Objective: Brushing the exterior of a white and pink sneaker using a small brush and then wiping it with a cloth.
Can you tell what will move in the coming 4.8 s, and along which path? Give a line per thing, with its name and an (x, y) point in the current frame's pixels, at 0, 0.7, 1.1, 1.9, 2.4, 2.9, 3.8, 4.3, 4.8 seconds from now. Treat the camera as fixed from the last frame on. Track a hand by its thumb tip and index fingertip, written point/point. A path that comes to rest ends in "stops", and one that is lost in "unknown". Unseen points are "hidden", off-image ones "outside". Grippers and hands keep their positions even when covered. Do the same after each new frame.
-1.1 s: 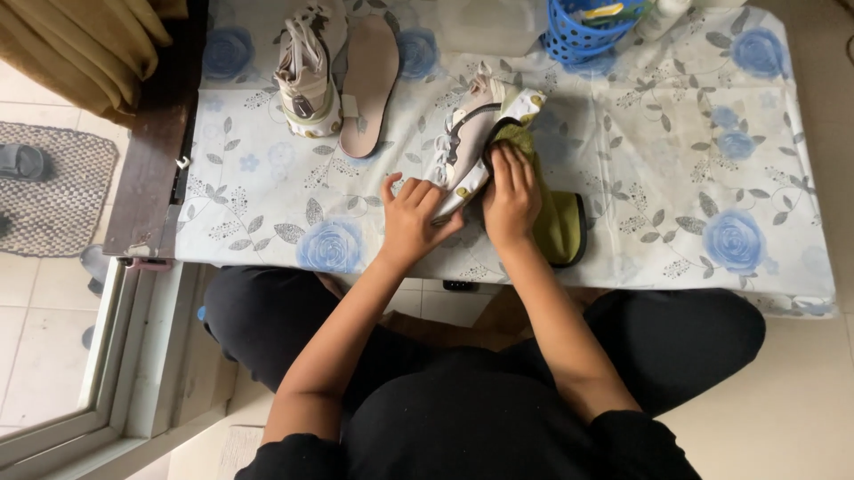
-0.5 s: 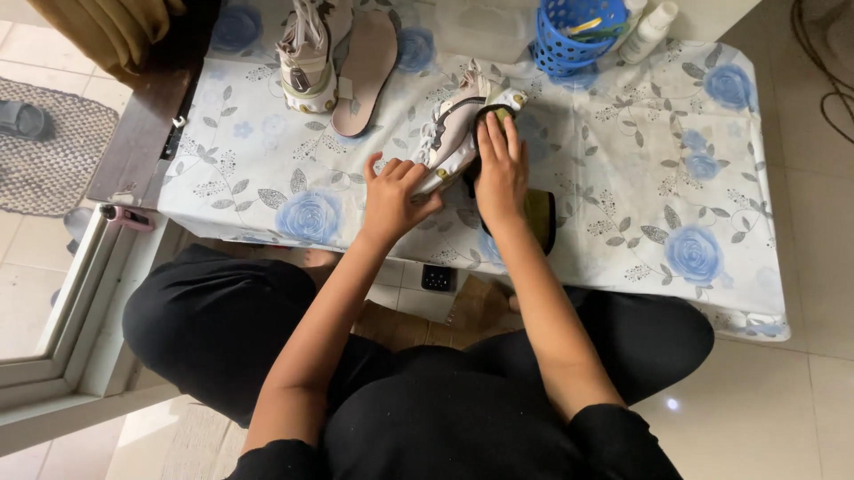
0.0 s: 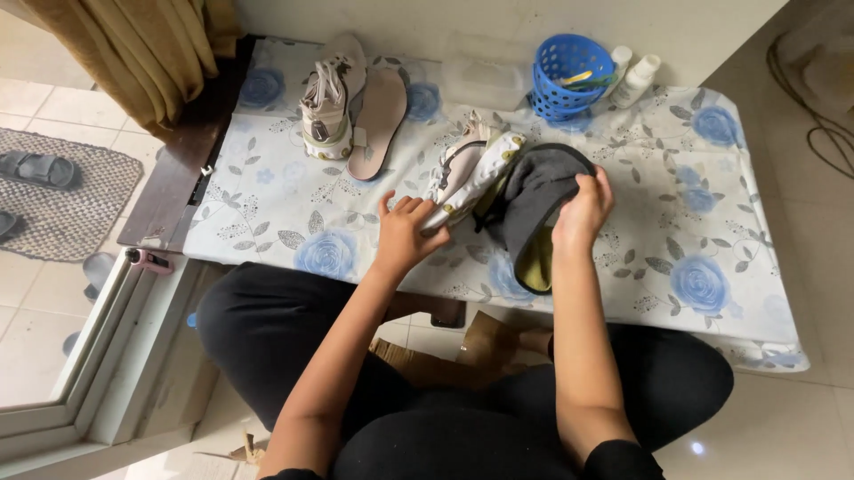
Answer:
white and pink sneaker: (470, 173) (463, 164) (464, 158) (464, 151) (461, 158) (454, 156) (454, 157) (460, 153) (463, 155)
green and grey cloth: (532, 211) (522, 231) (515, 221) (514, 228) (515, 233) (527, 224) (516, 178) (505, 221) (517, 227)
left hand: (447, 226)/(435, 212) (437, 213)/(421, 203) (438, 215)/(422, 205) (443, 213)/(422, 208) (440, 208)/(421, 204) (439, 210)/(422, 207) (436, 206)/(416, 201) (423, 212)/(419, 192) (439, 212)/(419, 195)
right hand: (580, 178)/(585, 159) (488, 216)/(482, 204) (452, 200)/(430, 186) (463, 190)/(446, 178) (463, 229)/(448, 215) (480, 169)/(470, 152) (530, 163)/(532, 137) (441, 227)/(422, 212) (461, 223)/(442, 207)

